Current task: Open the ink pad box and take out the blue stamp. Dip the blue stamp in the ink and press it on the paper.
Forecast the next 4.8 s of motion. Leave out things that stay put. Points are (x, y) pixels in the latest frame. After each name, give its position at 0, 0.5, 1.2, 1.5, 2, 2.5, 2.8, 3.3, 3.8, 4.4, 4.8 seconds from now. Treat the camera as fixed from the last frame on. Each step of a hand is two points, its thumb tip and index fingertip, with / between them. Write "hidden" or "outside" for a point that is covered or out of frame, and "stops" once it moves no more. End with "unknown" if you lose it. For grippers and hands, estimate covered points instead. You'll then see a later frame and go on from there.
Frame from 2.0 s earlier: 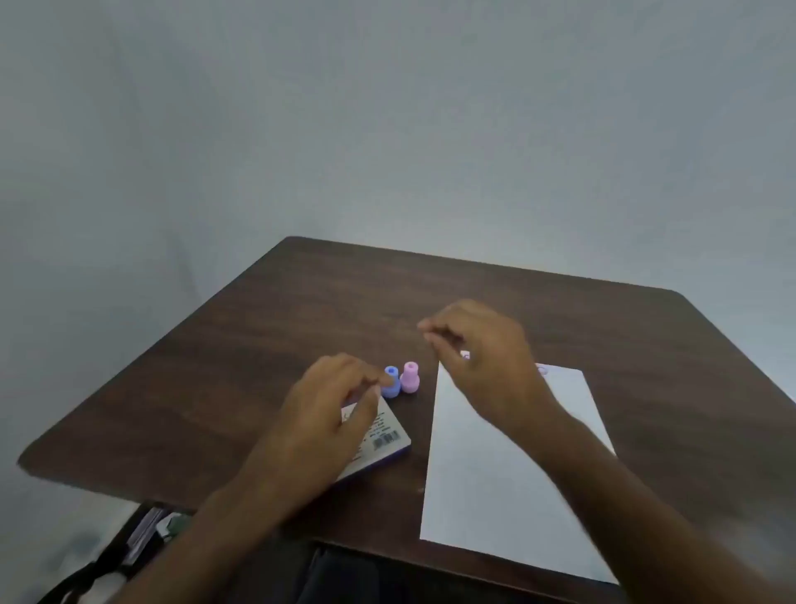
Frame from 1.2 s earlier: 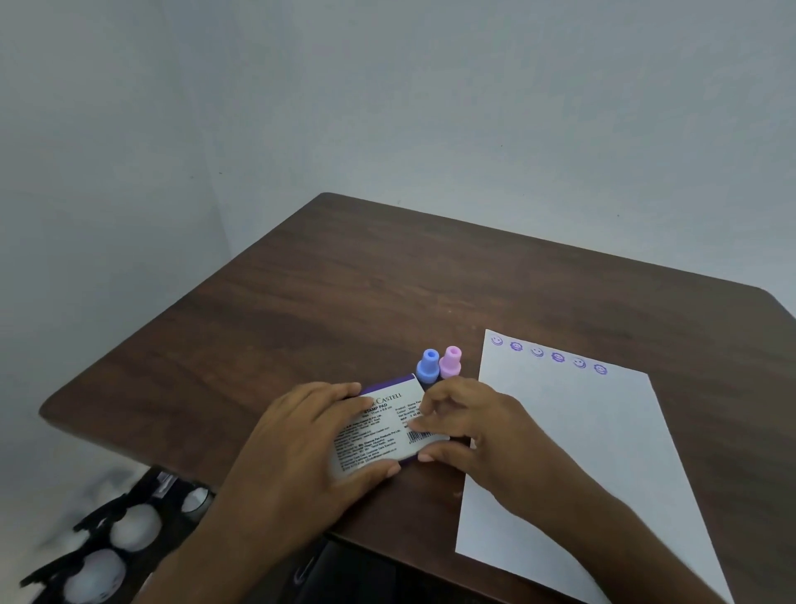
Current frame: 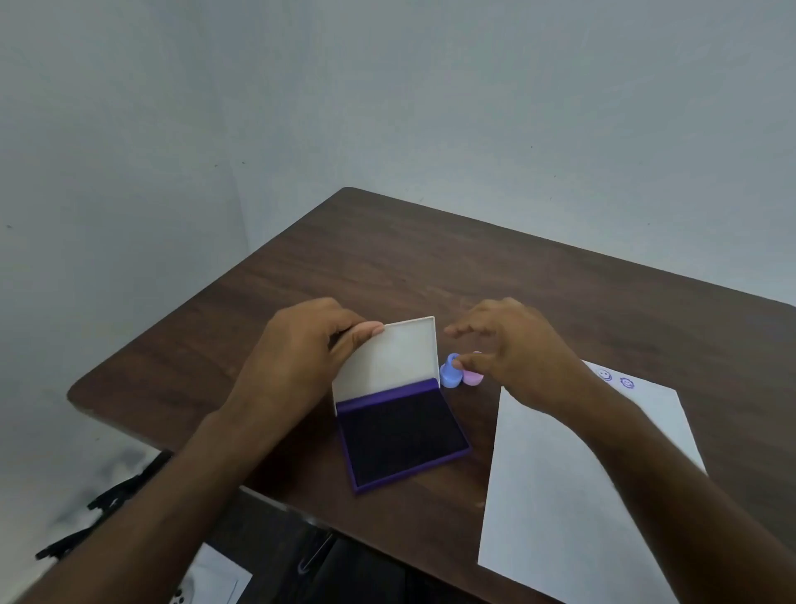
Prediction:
purple ink pad box with white lid: (389, 399) (391, 402) (371, 419) stops
blue stamp: (450, 371) (450, 371) (442, 350) (394, 361) (353, 377) (354, 373) (357, 372) (375, 356) (376, 359) (388, 359) (391, 366)
blue stamp cap: hidden hidden hidden (380, 367) (338, 379) (339, 374) (342, 373) (332, 375) (292, 393) (295, 400) (295, 400)
left hand: (376, 328)/(375, 323) (369, 333)/(363, 335) (388, 341)/(387, 331) (392, 391)/(385, 344) (343, 400)/(339, 359) (343, 385)/(341, 352) (343, 383)/(346, 356) (332, 398)/(332, 357) (297, 402)/(295, 362) (329, 401)/(324, 353) (403, 399)/(389, 330)
right hand: (457, 361)/(446, 331) (441, 369)/(437, 344) (443, 346)/(441, 326) (405, 362)/(398, 341) (361, 375)/(351, 354) (360, 376)/(351, 351) (364, 378)/(354, 352) (390, 361)/(376, 337) (391, 370)/(359, 350) (394, 361)/(368, 365) (396, 364)/(365, 363)

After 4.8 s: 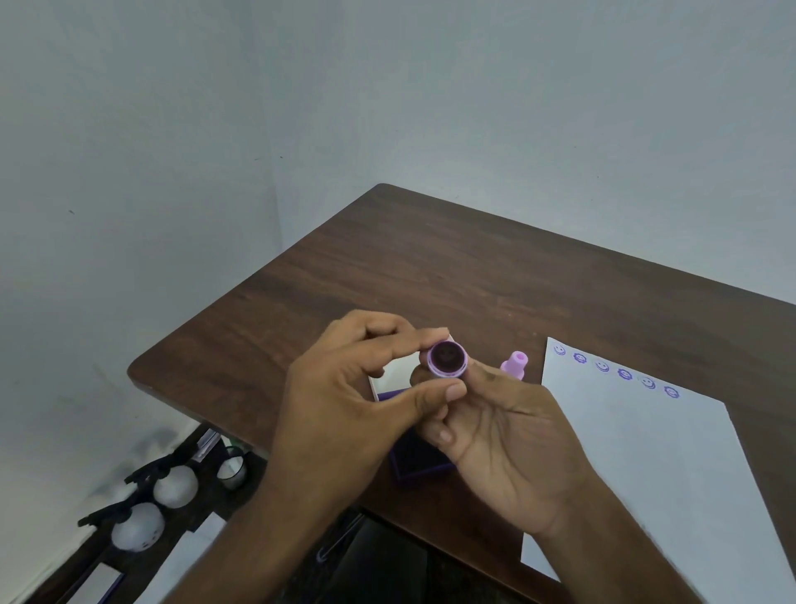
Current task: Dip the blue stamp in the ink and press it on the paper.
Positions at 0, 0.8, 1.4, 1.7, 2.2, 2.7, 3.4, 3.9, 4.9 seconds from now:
blue stamp: (448, 359) (445, 360) (427, 409) (420, 413) (418, 414) (417, 414) (418, 413) (582, 358) (715, 387)
left hand: (464, 391)/(448, 323) (465, 390)/(440, 326) (442, 477)/(404, 370) (442, 483)/(408, 379) (441, 477)/(407, 382) (441, 478)/(406, 383) (445, 482)/(410, 390) (538, 425)/(529, 389) (680, 425)/(690, 414)
right hand: (449, 358)/(420, 354) (454, 366)/(434, 358) (414, 402)/(421, 395) (403, 409)/(408, 395) (404, 410)/(401, 383) (403, 413)/(399, 387) (413, 426)/(408, 396) (579, 372)/(577, 350) (714, 388)/(706, 382)

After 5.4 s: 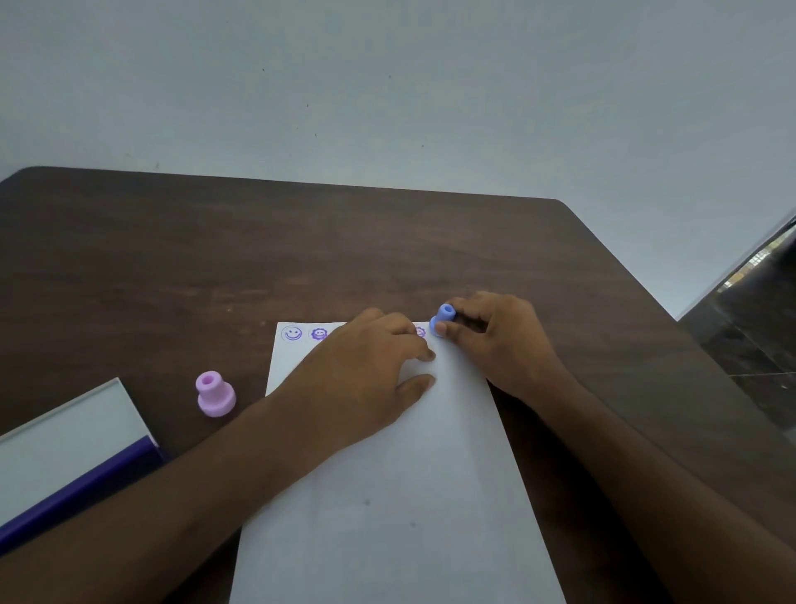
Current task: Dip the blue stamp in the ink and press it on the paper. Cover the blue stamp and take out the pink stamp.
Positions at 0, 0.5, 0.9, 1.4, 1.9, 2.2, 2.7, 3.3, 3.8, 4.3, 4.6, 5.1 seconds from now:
blue stamp: (443, 318) (443, 319) (440, 320) (441, 320) (441, 319) (459, 299) (457, 303) (413, 308) (170, 392) outside outside outside
left hand: (431, 377)/(431, 355) (431, 382)/(431, 356) (431, 383)/(432, 356) (431, 384)/(431, 356) (431, 387)/(430, 352) (432, 387)/(432, 352) (433, 386)/(435, 349) (336, 361)/(341, 349) (6, 482)/(28, 441) outside outside outside
right hand: (440, 321)/(436, 315) (438, 321)/(438, 309) (438, 322)/(437, 311) (438, 322)/(442, 322) (438, 322)/(448, 328) (456, 301)/(449, 300) (452, 302)/(450, 295) (408, 304)/(405, 310) (167, 402)/(166, 351) outside outside outside

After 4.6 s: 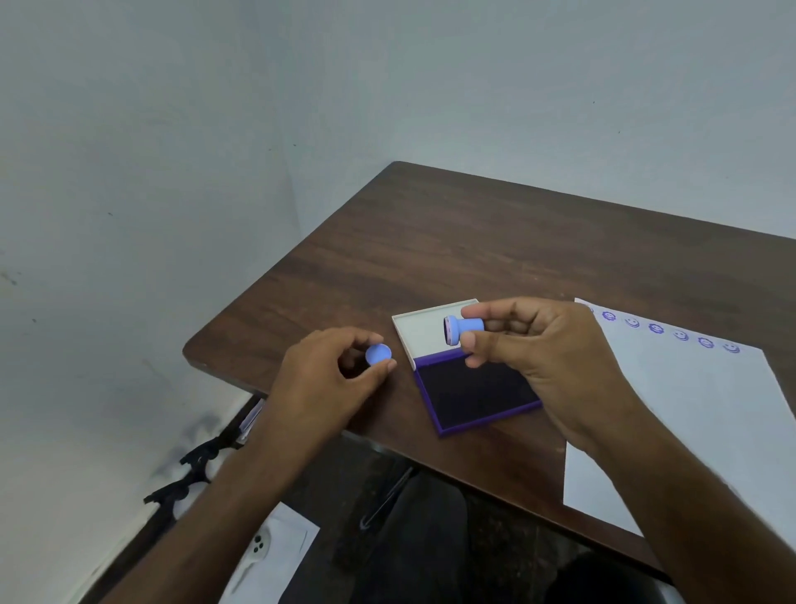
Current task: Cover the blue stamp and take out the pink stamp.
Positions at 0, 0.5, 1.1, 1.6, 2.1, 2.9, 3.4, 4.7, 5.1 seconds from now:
blue stamp: (463, 330) (457, 331) (453, 330) (455, 331) (466, 321) (533, 294) (523, 310) hidden hidden
blue stamp cap: (378, 355) (392, 325) (429, 334) (436, 328) (447, 320) hidden hidden hidden hidden
pink stamp: (539, 330) (539, 330) (539, 330) (539, 330) (539, 330) (539, 330) (539, 330) (542, 300) (523, 301)
pink stamp cap: hidden hidden hidden hidden hidden hidden hidden (532, 298) (513, 299)
left hand: (391, 363)/(381, 336) (400, 329)/(401, 313) (449, 356)/(432, 296) (445, 343)/(439, 312) (460, 342)/(449, 299) (510, 310)/(511, 302) (513, 306)/(513, 290) (535, 317)/(530, 275) (526, 314)/(511, 277)
right hand: (472, 334)/(465, 310) (464, 341)/(458, 313) (456, 342)/(452, 314) (459, 340)/(453, 313) (467, 329)/(463, 304) (534, 297)/(533, 281) (518, 313)/(518, 307) (551, 305)/(534, 292) (534, 306)/(518, 292)

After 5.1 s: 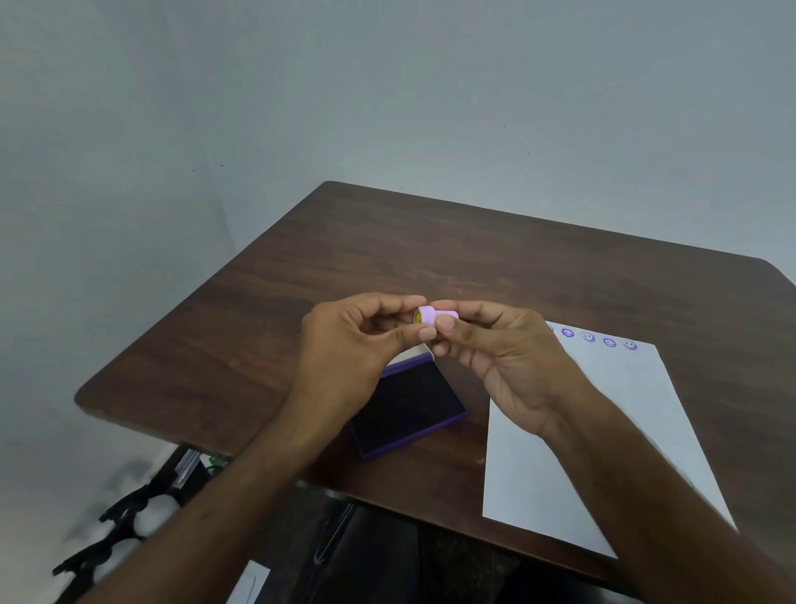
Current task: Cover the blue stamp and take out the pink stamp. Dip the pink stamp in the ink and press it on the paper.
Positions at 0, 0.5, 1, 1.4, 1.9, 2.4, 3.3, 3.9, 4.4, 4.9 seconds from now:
pink stamp: (438, 318) (426, 322) (371, 342) (376, 343) (370, 349) (379, 346) (404, 392) (402, 394) (401, 395) (400, 387)
pink stamp cap: (423, 318) (379, 318) (288, 380) (296, 381) (294, 382) hidden hidden hidden hidden hidden
left hand: (435, 333)/(422, 296) (386, 336)/(377, 298) (296, 389)/(296, 354) (297, 388)/(294, 356) (365, 371)/(357, 310) (387, 364)/(374, 321) (399, 441)/(374, 359) (401, 442)/(376, 366) (401, 444)/(375, 370) (413, 449)/(385, 362)
right hand: (444, 323)/(431, 310) (437, 322)/(423, 304) (385, 338)/(362, 336) (383, 339)/(354, 336) (372, 342)/(337, 346) (392, 346)/(359, 343) (392, 385)/(398, 382) (386, 392)/(386, 372) (387, 394)/(389, 377) (396, 378)/(407, 399)

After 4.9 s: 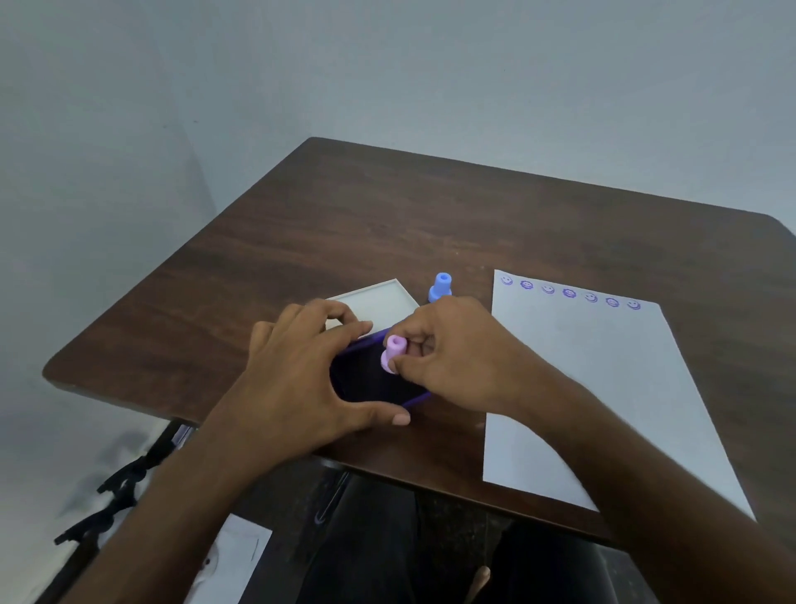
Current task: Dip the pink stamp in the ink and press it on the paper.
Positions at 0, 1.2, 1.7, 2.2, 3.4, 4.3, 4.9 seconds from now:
pink stamp: (394, 352) (689, 288) (666, 298) (664, 299) (658, 299) (659, 301) (678, 282)
left hand: (408, 416)/(378, 326) (653, 305)/(643, 287) (633, 313)/(629, 294) stops
right hand: (390, 343)/(401, 364) (683, 288)/(679, 288) (660, 292)/(659, 296) (658, 292)/(658, 296) (660, 289)/(659, 312) (661, 290)/(651, 303) (673, 277)/(683, 303)

